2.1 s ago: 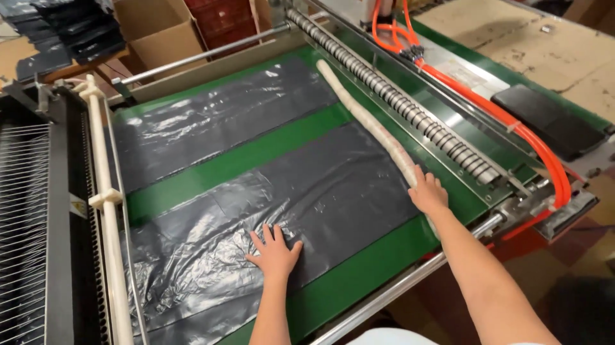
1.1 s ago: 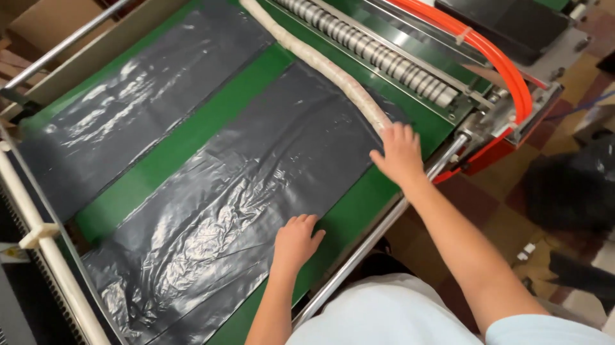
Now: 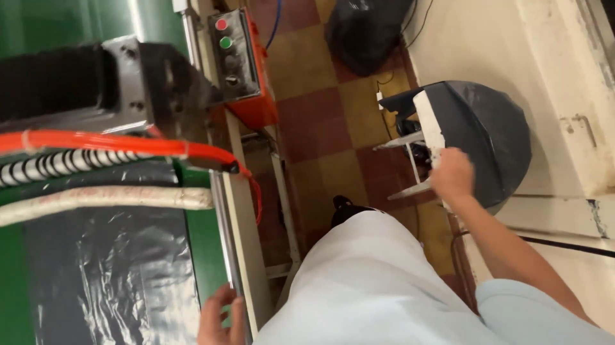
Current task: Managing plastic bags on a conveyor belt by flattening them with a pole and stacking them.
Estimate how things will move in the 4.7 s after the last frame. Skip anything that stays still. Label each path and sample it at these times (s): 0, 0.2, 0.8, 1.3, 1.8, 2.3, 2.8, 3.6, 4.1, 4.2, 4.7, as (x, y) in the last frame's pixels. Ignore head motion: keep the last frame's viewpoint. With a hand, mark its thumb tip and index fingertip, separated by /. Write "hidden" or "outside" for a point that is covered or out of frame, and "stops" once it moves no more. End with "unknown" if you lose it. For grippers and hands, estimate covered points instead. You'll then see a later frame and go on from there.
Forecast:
single dark gray plastic bag: (480, 142) (484, 136) (480, 141) (484, 137) (555, 130) (548, 29) (381, 99) (299, 130) (294, 224) (300, 258) outside
left hand: (238, 301)/(231, 286) (291, 253)/(285, 239) (394, 179)/(393, 166) (412, 178)/(411, 166) (387, 179)/(385, 169) (379, 181)/(370, 167) (394, 140)/(360, 121) (282, 211)/(281, 212) (271, 334)/(278, 334) outside outside
right hand: (437, 171)/(434, 163) (473, 182)/(481, 173) (507, 211)/(510, 206) (483, 207)/(503, 198) (605, 137)/outside outside (352, 19)/(345, 18) (294, 66)/(264, 67) (264, 75)/(256, 87) (251, 123)/(237, 139) outside

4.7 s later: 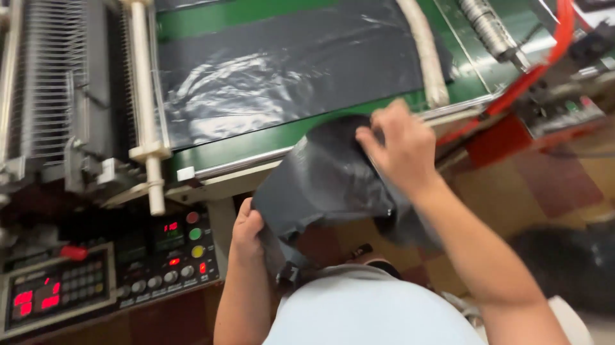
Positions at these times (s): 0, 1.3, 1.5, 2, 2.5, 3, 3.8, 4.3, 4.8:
single dark gray plastic bag: (332, 187) (297, 237) (302, 231) (336, 226) (415, 226) outside outside outside (547, 262)
left hand: (261, 209)/(272, 218) (197, 226)/(210, 233) (216, 216)/(227, 229) (293, 218)/(292, 228) (345, 229)/(345, 229) (367, 217)/(370, 221) (371, 231)/(373, 234) (356, 231)/(355, 231) (309, 184)/(308, 182)
right hand: (362, 131)/(378, 127) (406, 189)/(401, 187) (383, 204)/(390, 189) (382, 221)/(390, 192) (507, 209)/(492, 195) outside outside (419, 334)/(426, 335) (387, 178)/(394, 177)

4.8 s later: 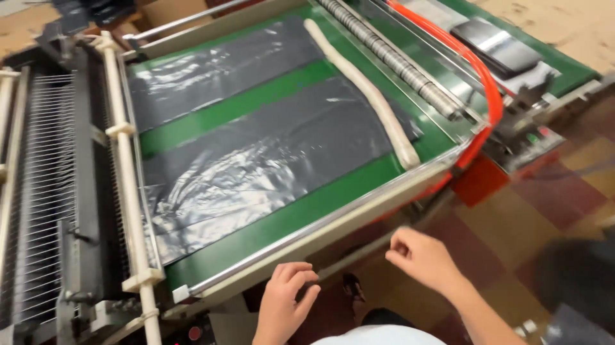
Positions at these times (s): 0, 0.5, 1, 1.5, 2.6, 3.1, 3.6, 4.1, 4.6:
long white wrapped pole: (365, 86) (355, 79) (307, 44) (248, 109) (162, 137) (170, 143) (172, 137) (187, 128) (219, 113)
left hand: (317, 284)/(315, 281) (280, 185)/(271, 174) (272, 186)/(266, 186) (261, 168)/(254, 161) (220, 180)/(199, 175) (222, 179)/(202, 176) (223, 178)/(203, 173) (235, 164)/(217, 155) (249, 159)/(239, 150)
right hand: (392, 255)/(399, 253) (385, 139)/(397, 126) (356, 126)/(365, 109) (297, 168)/(298, 150) unknown

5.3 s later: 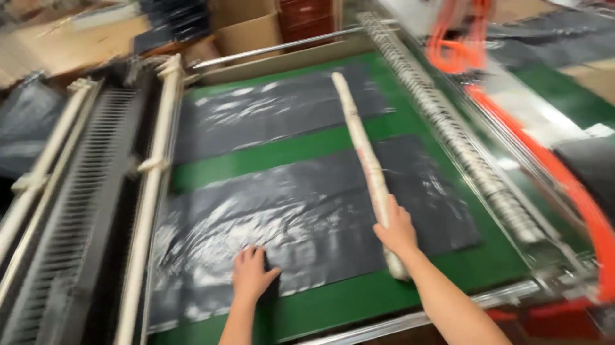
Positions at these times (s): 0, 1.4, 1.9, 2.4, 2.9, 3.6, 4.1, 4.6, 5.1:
long white wrapped pole: (367, 158) (269, 193) (286, 180) (359, 160) (382, 159) (281, 175) (317, 173) (388, 153) (381, 153)
left hand: (280, 271)/(266, 254) (306, 256)/(290, 232) (305, 258)/(290, 235) (296, 265)/(285, 245) (284, 246)/(282, 235) (284, 243)/(274, 222) (298, 269)/(286, 239) (292, 264)/(285, 246) (291, 259)/(286, 247)
right hand: (378, 226)/(391, 196) (323, 258)/(323, 224) (317, 245)/(322, 212) (372, 206)/(383, 194) (386, 209)/(404, 193) (327, 237)/(332, 199) (345, 226)/(353, 194) (393, 206)/(411, 181) (385, 206)/(406, 183)

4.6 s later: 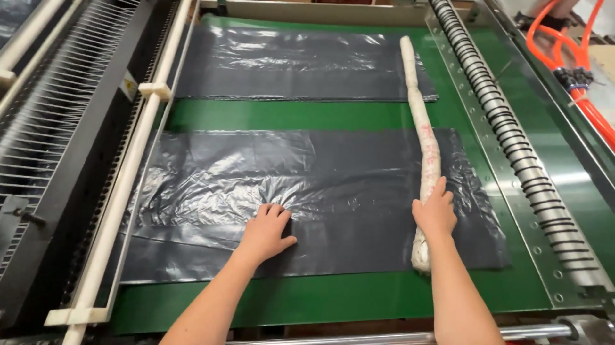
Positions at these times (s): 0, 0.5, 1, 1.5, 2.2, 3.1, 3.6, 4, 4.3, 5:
long white wrapped pole: (428, 142) (422, 140) (411, 140) (402, 126) (375, 108) (350, 137) (352, 137) (352, 136) stops
left hand: (293, 240)/(288, 218) (293, 234)/(289, 220) (295, 237)/(290, 222) (294, 236)/(288, 223) (292, 236)/(285, 225) (294, 235)/(286, 218) (294, 238)/(286, 222) (292, 221)/(285, 225) (301, 230)/(293, 222) (210, 186)/(245, 179)
right hand: (416, 202)/(444, 180) (410, 200)/(439, 181) (403, 200)/(432, 180) (391, 205)/(421, 186) (376, 207)/(396, 174) (357, 204)/(376, 185) (361, 209)/(377, 182) unknown

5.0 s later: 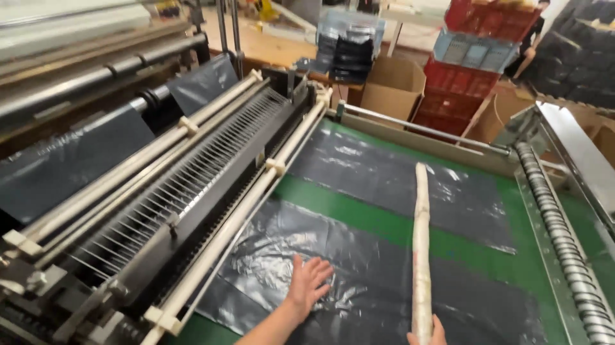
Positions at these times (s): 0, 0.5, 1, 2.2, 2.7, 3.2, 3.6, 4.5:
long white wrapped pole: (421, 254) (422, 254) (421, 262) hidden hidden hidden (390, 267) (497, 315)
left hand: (295, 257)/(320, 261) (298, 255)/(325, 258) (297, 256)/(333, 262) (288, 261)/(318, 239) (310, 316)/(291, 251) (352, 317)/(348, 288) outside/(344, 316) outside/(326, 341)

